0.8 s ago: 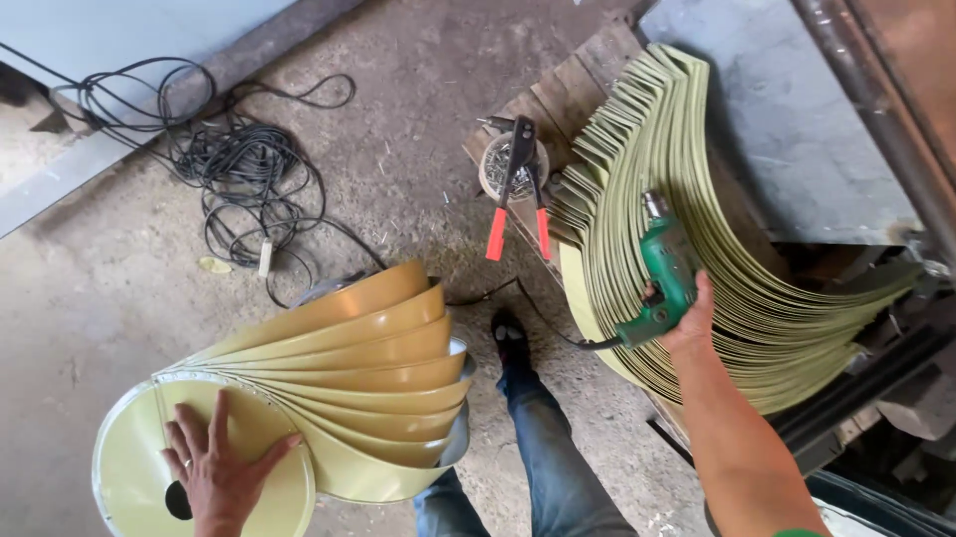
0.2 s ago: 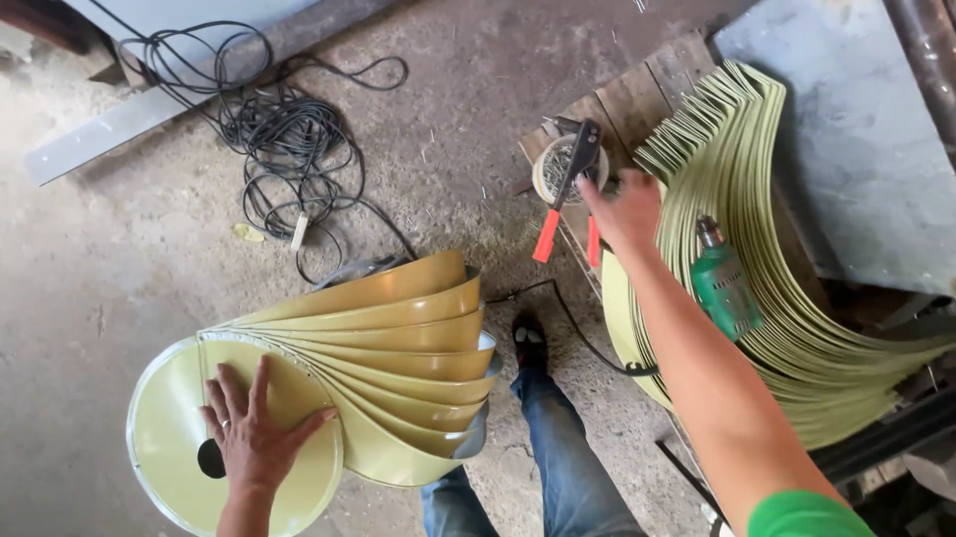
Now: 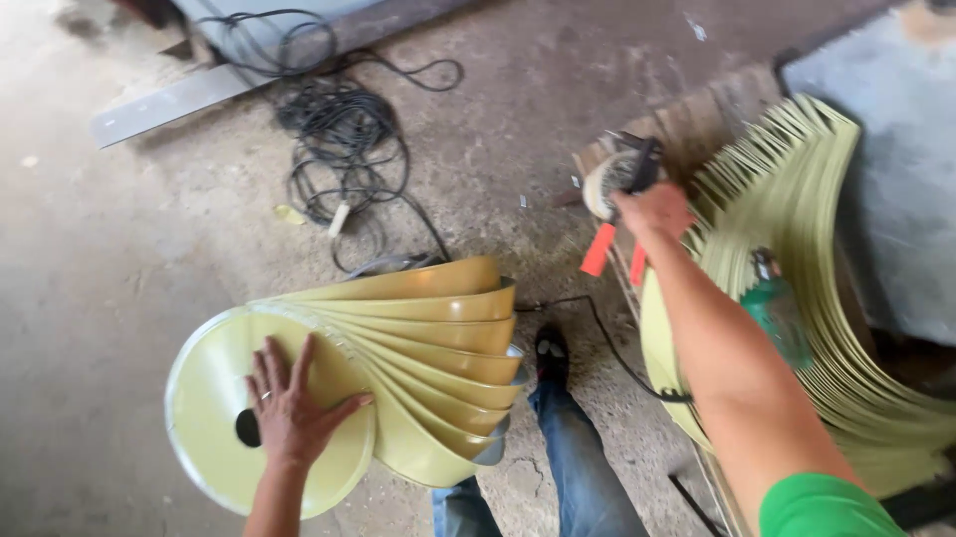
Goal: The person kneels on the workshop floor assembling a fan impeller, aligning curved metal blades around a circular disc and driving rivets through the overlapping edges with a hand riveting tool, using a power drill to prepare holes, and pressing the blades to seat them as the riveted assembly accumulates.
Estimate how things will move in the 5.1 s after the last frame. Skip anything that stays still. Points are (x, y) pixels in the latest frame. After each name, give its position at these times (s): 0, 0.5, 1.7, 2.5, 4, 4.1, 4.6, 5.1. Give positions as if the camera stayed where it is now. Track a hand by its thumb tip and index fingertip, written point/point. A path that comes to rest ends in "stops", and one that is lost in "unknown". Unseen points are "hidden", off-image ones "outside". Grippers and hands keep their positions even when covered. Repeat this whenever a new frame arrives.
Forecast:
hand riveter with red grips: (627, 201) (540, 330) (358, 392) (375, 403) (398, 387) (416, 373) (426, 324) (493, 355)
left hand: (368, 397)/(305, 334) (377, 386)/(310, 328) (351, 410)/(303, 372) (348, 398)/(338, 375) (351, 398)/(332, 367) (348, 400)/(313, 367) (314, 391)/(284, 367) (480, 403)/(451, 349)
right hand: (609, 194)/(652, 201) (535, 313)/(539, 290) (370, 407)/(364, 355) (381, 429)/(408, 399) (389, 401)/(414, 381) (403, 388)/(431, 377) (407, 337)/(439, 322) (495, 357)/(501, 369)

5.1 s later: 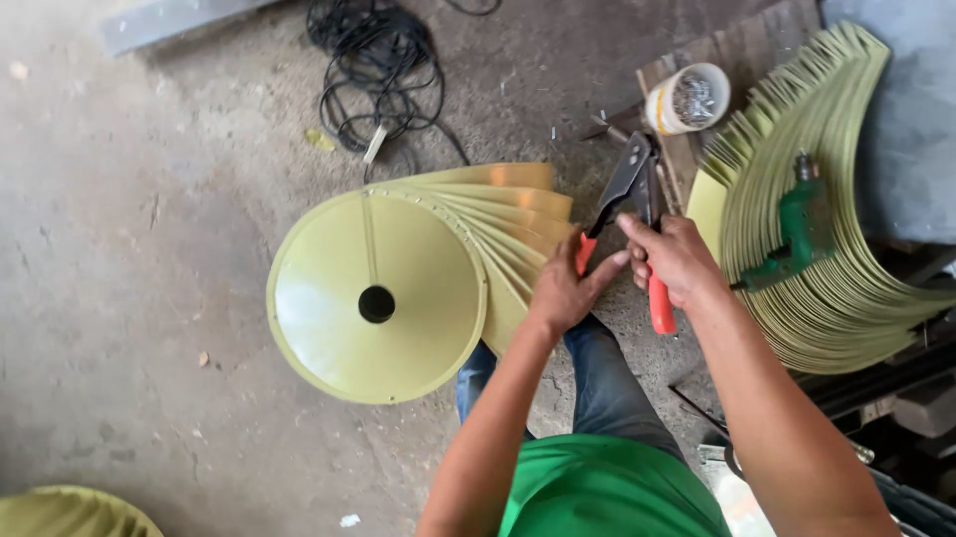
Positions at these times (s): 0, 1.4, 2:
hand riveter with red grips: (630, 212) (639, 174) (624, 246)
small metal rivet: hidden (695, 96) (694, 168)
left hand: (617, 258)/(571, 224) (648, 196)/(620, 216) (623, 275)/(595, 283)
right hand: (628, 218)/(629, 233) (706, 84)/(710, 89) (718, 178)/(702, 174)

